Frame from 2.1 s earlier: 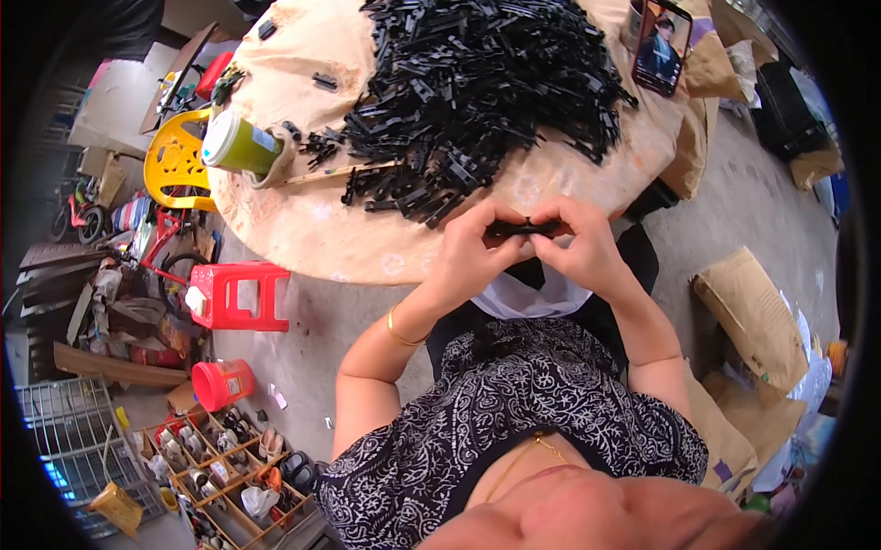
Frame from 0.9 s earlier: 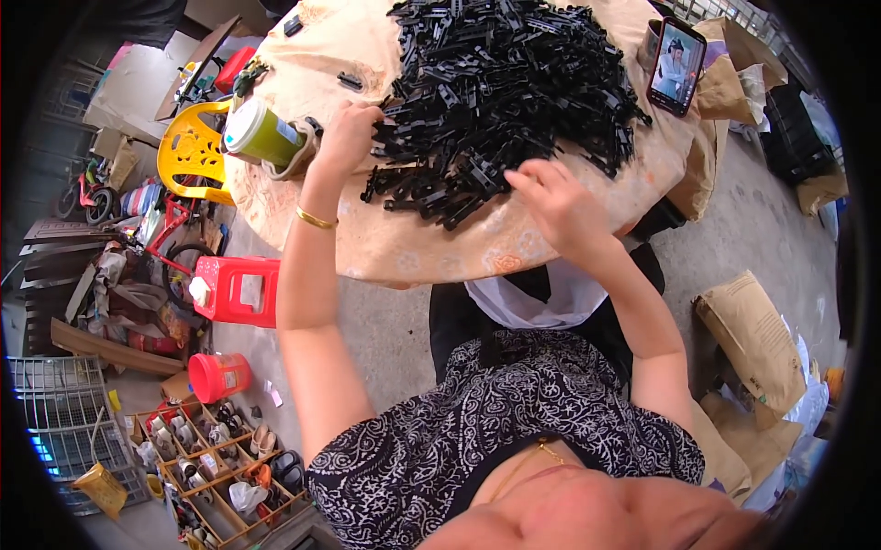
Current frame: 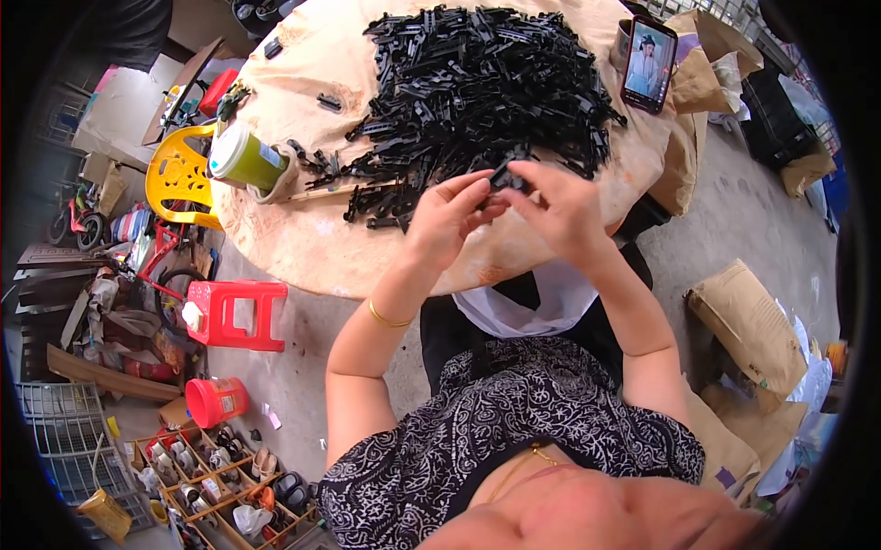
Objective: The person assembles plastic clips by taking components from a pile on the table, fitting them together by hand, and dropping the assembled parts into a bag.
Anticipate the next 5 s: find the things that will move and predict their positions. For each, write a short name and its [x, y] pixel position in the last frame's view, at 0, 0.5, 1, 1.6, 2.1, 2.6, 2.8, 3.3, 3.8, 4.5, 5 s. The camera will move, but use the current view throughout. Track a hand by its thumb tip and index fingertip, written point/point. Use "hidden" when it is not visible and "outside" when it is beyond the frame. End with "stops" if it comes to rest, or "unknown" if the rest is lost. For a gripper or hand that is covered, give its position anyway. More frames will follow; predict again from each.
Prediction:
black plastic clip body: [498, 179] [498, 204] [506, 219] [528, 267] [523, 227] hidden hidden hidden hidden hidden hidden
black plastic clip lever: [518, 181] [512, 202] [527, 223] [550, 258] [547, 227] hidden hidden hidden hidden hidden hidden
black plastic clip body: hidden hidden hidden hidden hidden hidden hidden [496, 185] [514, 203] [545, 275] hidden
black plastic clip lever: hidden hidden hidden hidden hidden hidden [518, 158] [521, 187] [533, 206] [563, 269] hidden
left hand: [481, 181]/[492, 171] [486, 187]/[505, 190] [504, 231]/[508, 204] [512, 247]/[518, 218] [527, 246]/[528, 219] [490, 191]/[499, 170] [494, 183]/[498, 170] [503, 192]/[505, 170] [507, 217]/[515, 185] [469, 178]/[468, 159] [400, 140]/[384, 125]
right hand: [516, 193]/[515, 168] [531, 208]/[516, 186] [525, 243]/[524, 204] [550, 269]/[548, 248] [545, 245]/[542, 223] [550, 241]/[551, 216] [529, 164]/[527, 151] [533, 186]/[527, 177] [529, 225]/[526, 189] [566, 277]/[567, 256] [514, 159]/[508, 138]

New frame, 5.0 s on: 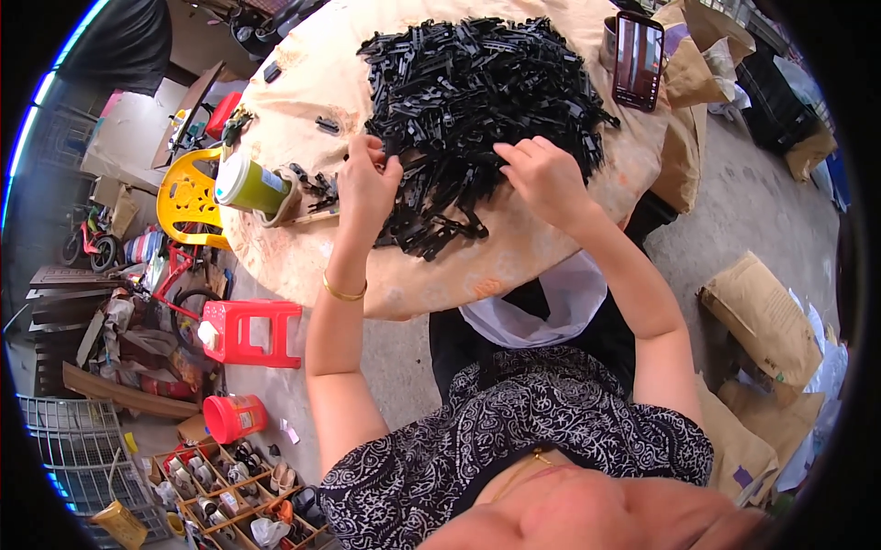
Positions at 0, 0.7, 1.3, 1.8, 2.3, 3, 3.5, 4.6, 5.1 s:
black plastic clip body: [381, 155] [484, 201] [510, 225] hidden hidden hidden hidden hidden hidden
black plastic clip lever: hidden [512, 205] [535, 224] hidden hidden hidden hidden hidden hidden
black plastic clip body: hidden hidden hidden hidden [483, 182] [506, 198] [521, 203] hidden hidden
black plastic clip lever: hidden hidden [535, 185] [535, 185] [538, 173] [532, 201] [546, 202] hidden hidden
black plastic clip body: hidden hidden hidden hidden hidden hidden hidden [389, 138] [503, 197]
black plastic clip lever: hidden hidden hidden hidden hidden hidden hidden [518, 168] [528, 194]
left hand: [394, 160]/[378, 145] [495, 203]/[498, 185] [506, 232]/[502, 213] [534, 188]/[512, 180] [489, 168]/[478, 169] [513, 211]/[517, 179] [516, 214]/[523, 187] [385, 150]/[385, 133] [507, 198]/[515, 174]
right hand: [507, 170]/[500, 150] [522, 214]/[516, 193] [529, 242]/[533, 215] [557, 259]/[555, 242] [543, 184]/[533, 170] [533, 210]/[536, 188] [536, 221]/[538, 192] [522, 186]/[517, 163] [527, 202]/[526, 188]

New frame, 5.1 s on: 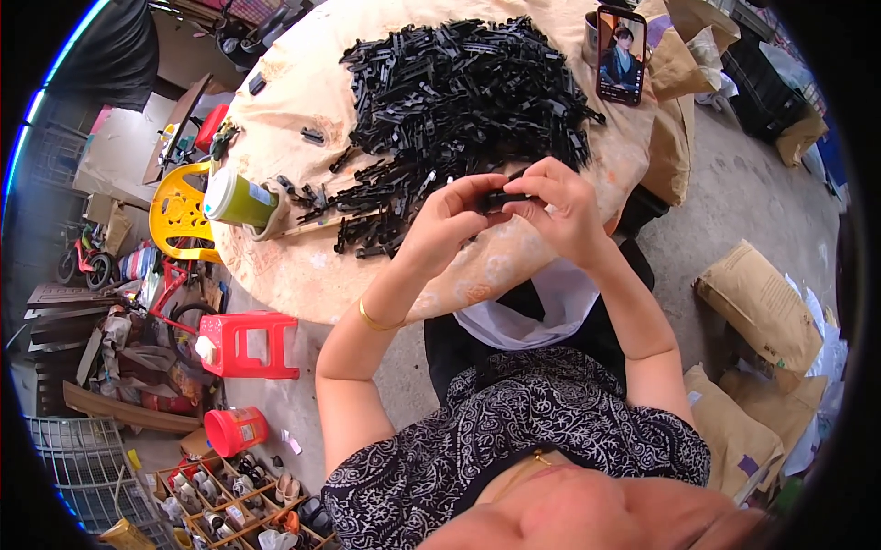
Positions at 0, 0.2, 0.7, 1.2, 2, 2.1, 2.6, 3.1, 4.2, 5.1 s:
wooden stick: [315, 227] [315, 227] [315, 227] [315, 227] [315, 227] [315, 227] [315, 227] [333, 236] [266, 269] [266, 269]
black plastic clip body: [490, 201] [483, 209] [491, 219] [496, 218] hidden hidden hidden hidden hidden hidden
black plastic clip lever: [515, 197] [510, 210] [515, 218] [524, 217] hidden hidden hidden hidden hidden hidden
bunch of small black plastic parts: [308, 198] [308, 198] [308, 198] [308, 198] [352, 149] [358, 142] [390, 112] hidden hidden hidden
black plastic clip body: [312, 135] [312, 135] [312, 135] [312, 135] [312, 135] [312, 135] [312, 135] [312, 135] [301, 132] [493, 194]
black plastic clip lever: hidden hidden hidden hidden hidden hidden hidden hidden [527, 173] [521, 196]
left hand: [494, 202]/[501, 177] [502, 222]/[503, 190] [494, 229]/[495, 206] [503, 231]/[502, 210] [331, 145]/[295, 155] [317, 139]/[288, 159] [431, 100]/[396, 94] [312, 254]/[318, 244] [316, 125]/[302, 143] [506, 205]/[504, 177]
right hand: [514, 205]/[512, 191] [515, 218]/[508, 197] [511, 237]/[511, 204] [520, 232]/[520, 206] [468, 263]/[449, 234] [467, 255]/[447, 230] [518, 191]/[508, 176] [526, 194]/[518, 170] [524, 183]/[523, 158] [518, 209]/[526, 190]

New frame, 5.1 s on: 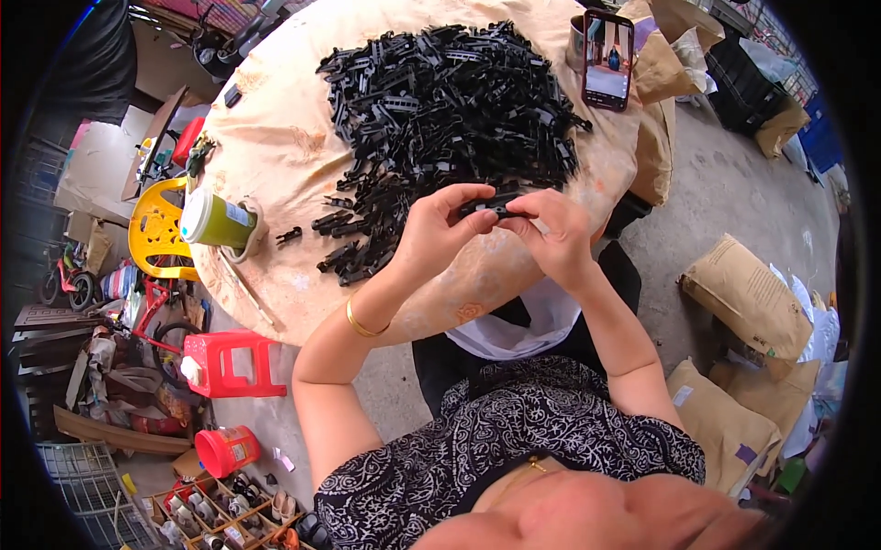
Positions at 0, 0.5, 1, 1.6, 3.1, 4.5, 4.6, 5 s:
black plastic clip body: [480, 208] [497, 224] [500, 244] hidden hidden hidden hidden hidden
black plastic clip lever: [509, 209] [521, 223] [529, 242] hidden hidden hidden hidden hidden
black plastic clip body: hidden hidden hidden [373, 122] [501, 217] hidden hidden hidden
black plastic clip lever: hidden hidden hidden [511, 199] [523, 217] hidden hidden hidden
black plastic clip body: hidden hidden hidden hidden hidden [454, 162] [474, 171] [484, 196]
left hand: [493, 219]/[491, 189] [491, 232]/[499, 208] [503, 257]/[514, 221] [376, 130]/[372, 114] [490, 224]/[505, 199] [441, 169]/[447, 172] [457, 177]/[463, 180] [472, 191]/[483, 193]
right hand: [506, 223]/[515, 203] [506, 245]/[509, 208] [522, 256]/[525, 232] [520, 212]/[517, 195] [511, 233]/[517, 202] [510, 201]/[511, 178] [509, 195]/[507, 170] [507, 199]/[503, 188]

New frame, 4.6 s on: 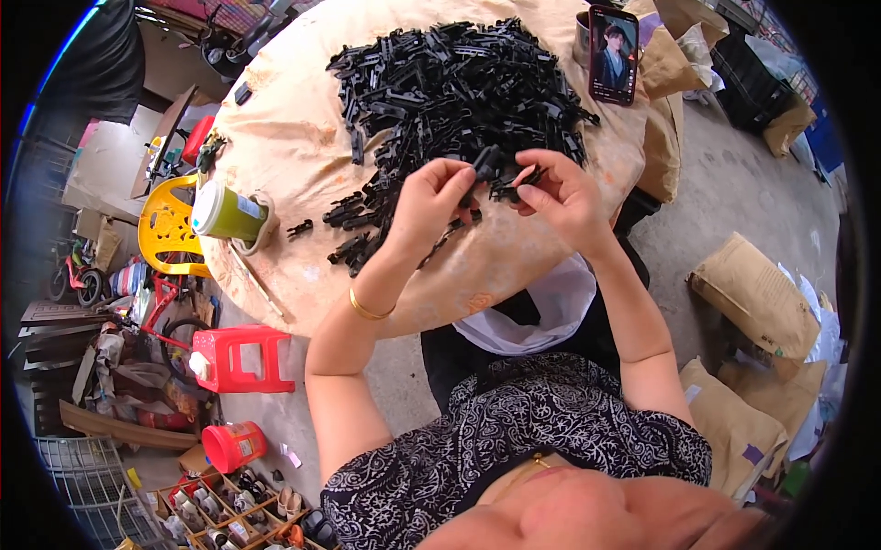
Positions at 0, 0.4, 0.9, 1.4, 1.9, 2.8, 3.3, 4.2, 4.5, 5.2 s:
black plastic clip body: [486, 164] [496, 187] [491, 199] [497, 210] [498, 211] hidden hidden hidden hidden hidden
black plastic clip lever: [530, 177] [516, 183] [515, 190] [521, 210] [527, 210] hidden hidden hidden hidden hidden
black plastic clip body: [358, 146] [358, 146] [358, 146] [358, 146] [358, 146] [380, 129] [497, 191] [503, 209] [507, 227] hidden
black plastic clip lever: hidden hidden hidden hidden hidden [526, 187] [525, 186] [529, 207] [535, 225] hidden
left hand: [469, 170]/[475, 173] [484, 182]/[494, 186] [505, 214]/[501, 189] [501, 222]/[501, 196] [504, 226]/[508, 195] [378, 138]/[372, 131] [498, 205]/[500, 179] [506, 223]/[511, 196] [512, 245]/[515, 208] [399, 184]/[391, 181]
right hand: [520, 186]/[518, 162] [518, 191]/[514, 180] [516, 202]/[518, 193] [516, 232]/[517, 195] [516, 225]/[518, 196] [524, 204]/[520, 185] [529, 188]/[526, 179] [524, 226]/[528, 202] [532, 243]/[535, 224] [518, 188]/[509, 169]

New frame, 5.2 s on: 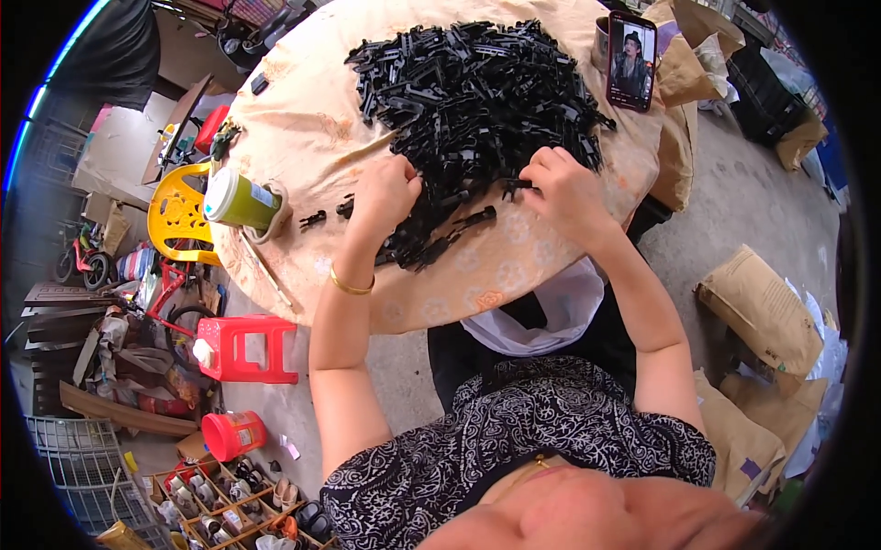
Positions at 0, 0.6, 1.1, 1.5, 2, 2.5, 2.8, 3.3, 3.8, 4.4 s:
black plastic clip body: [416, 176] [500, 181] [500, 199] [512, 208] hidden hidden hidden hidden hidden hidden
black plastic clip lever: [518, 186] [526, 185] [526, 200] [539, 209] hidden hidden hidden hidden hidden hidden
black plastic clip body: hidden hidden hidden hidden hidden [430, 124] [495, 166] [503, 173] [499, 188] [512, 211]
black plastic clip lever: hidden hidden hidden hidden hidden [507, 190] [535, 176] [521, 193] [523, 191] [540, 215]
left hand: [413, 180]/[405, 177] [485, 179]/[495, 173] [504, 214]/[502, 184] [510, 220]/[513, 193] [394, 107]/[408, 86] [437, 133]/[428, 116] [495, 181]/[498, 154] [512, 206]/[506, 167] [509, 202]/[507, 170] [506, 222]/[513, 195]
right hand: [531, 189]/[523, 170] [524, 192]/[519, 177] [525, 207]/[534, 163] [528, 227]/[535, 199] [549, 273]/[548, 255] [523, 197]/[508, 182] [543, 185]/[543, 163] [531, 206]/[529, 184] [528, 206]/[528, 185] [533, 231]/[538, 205]

